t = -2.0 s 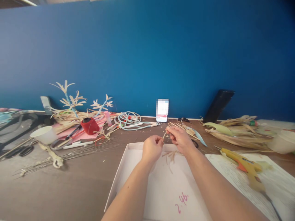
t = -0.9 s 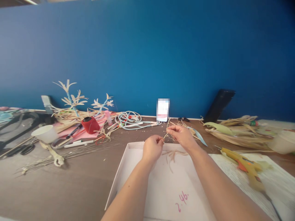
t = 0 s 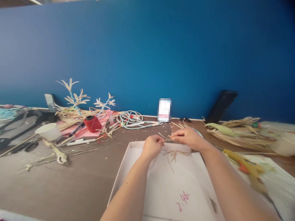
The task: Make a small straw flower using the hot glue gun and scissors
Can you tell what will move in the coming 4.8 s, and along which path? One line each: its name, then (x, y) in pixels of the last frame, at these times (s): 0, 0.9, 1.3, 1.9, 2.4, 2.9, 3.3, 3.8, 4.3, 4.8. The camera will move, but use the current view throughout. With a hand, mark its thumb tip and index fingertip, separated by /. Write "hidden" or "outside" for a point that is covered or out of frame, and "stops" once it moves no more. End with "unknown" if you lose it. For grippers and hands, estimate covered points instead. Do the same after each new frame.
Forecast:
thin straw strip: (167, 138) (168, 140) (170, 142) (169, 143) (169, 140) (169, 140) (169, 141) (171, 142) (171, 144) (169, 135)
left hand: (162, 141)/(164, 143) (163, 138)/(162, 140) (166, 138)/(168, 136) (163, 141)/(166, 140) (162, 140)/(165, 139) (160, 140)/(164, 140) (161, 140)/(164, 141) (166, 140)/(168, 138) (169, 145)/(169, 148) (165, 139)/(166, 143)
right hand: (172, 138)/(171, 139) (175, 140)/(175, 141) (175, 141)/(175, 143) (176, 142)/(176, 144) (175, 141)/(175, 141) (175, 140)/(175, 140) (175, 140)/(175, 141) (175, 141)/(176, 143) (175, 143)/(175, 145) (173, 129)/(170, 129)

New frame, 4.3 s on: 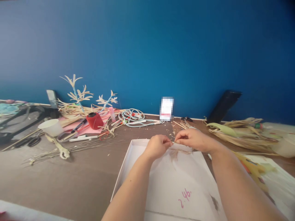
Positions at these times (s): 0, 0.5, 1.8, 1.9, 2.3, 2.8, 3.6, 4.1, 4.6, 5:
thin straw strip: (174, 142) (171, 134) (167, 137) stops
left hand: (171, 143)/(171, 146) (168, 137)/(168, 141) (166, 136)/(167, 143) (166, 137)/(167, 144) (165, 136)/(167, 141) (167, 136)/(170, 140) (171, 138)/(169, 141) (169, 137)/(167, 141) stops
right hand: (177, 141)/(177, 144) (176, 127)/(172, 128) (168, 133)/(168, 137) (167, 133)/(168, 138) (169, 132)/(165, 132) (169, 132)/(166, 135) (170, 133)/(167, 135) (172, 130)/(165, 130) (167, 133)/(164, 135) (168, 133)/(164, 134)

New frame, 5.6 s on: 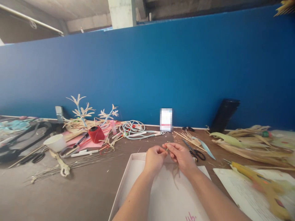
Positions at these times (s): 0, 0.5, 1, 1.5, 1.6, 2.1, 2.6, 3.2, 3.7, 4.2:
thin straw strip: (166, 149) (166, 149) (167, 149) (168, 150) (167, 149) (167, 150) (168, 151) (168, 147) (173, 146) (179, 146)
left hand: (167, 152)/(166, 155) (166, 152)/(167, 155) (166, 152)/(167, 155) (167, 151)/(168, 155) (167, 151)/(169, 155) (168, 151)/(168, 155) (168, 151)/(170, 155) (168, 150)/(169, 155) (166, 144)/(168, 150) (157, 141)/(158, 145)
right hand: (168, 144)/(165, 144) (168, 144)/(166, 147) (168, 143)/(168, 147) (170, 143)/(166, 143) (168, 145)/(165, 146) (168, 145)/(166, 147) (169, 145)/(166, 147) (171, 143)/(167, 144) (177, 141)/(176, 141) (181, 140)/(181, 139)

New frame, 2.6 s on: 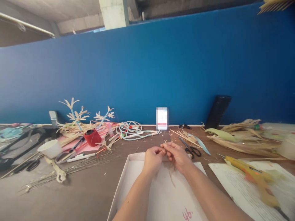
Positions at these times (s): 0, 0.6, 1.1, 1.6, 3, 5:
thin straw strip: (164, 149) (164, 145) (169, 144) (175, 144) (175, 150) (173, 146)
left hand: (165, 150)/(166, 154) (164, 149)/(165, 153) (162, 143)/(164, 148) (153, 140)/(155, 144) unknown
right hand: (165, 144)/(163, 145) (167, 141)/(164, 143) (173, 139)/(172, 139) (177, 138)/(176, 137) (175, 143)/(174, 146) (174, 141)/(173, 139)

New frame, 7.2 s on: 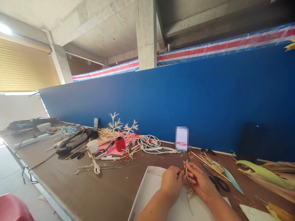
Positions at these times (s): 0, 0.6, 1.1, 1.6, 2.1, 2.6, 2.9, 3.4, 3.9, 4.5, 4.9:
left hand: (182, 172)/(183, 177) (182, 172)/(184, 177) (184, 173)/(186, 178) (184, 170)/(185, 176) (180, 165)/(183, 174) (184, 166)/(184, 174) (183, 168)/(184, 174) (185, 168)/(184, 173) (189, 172)/(186, 173) stops

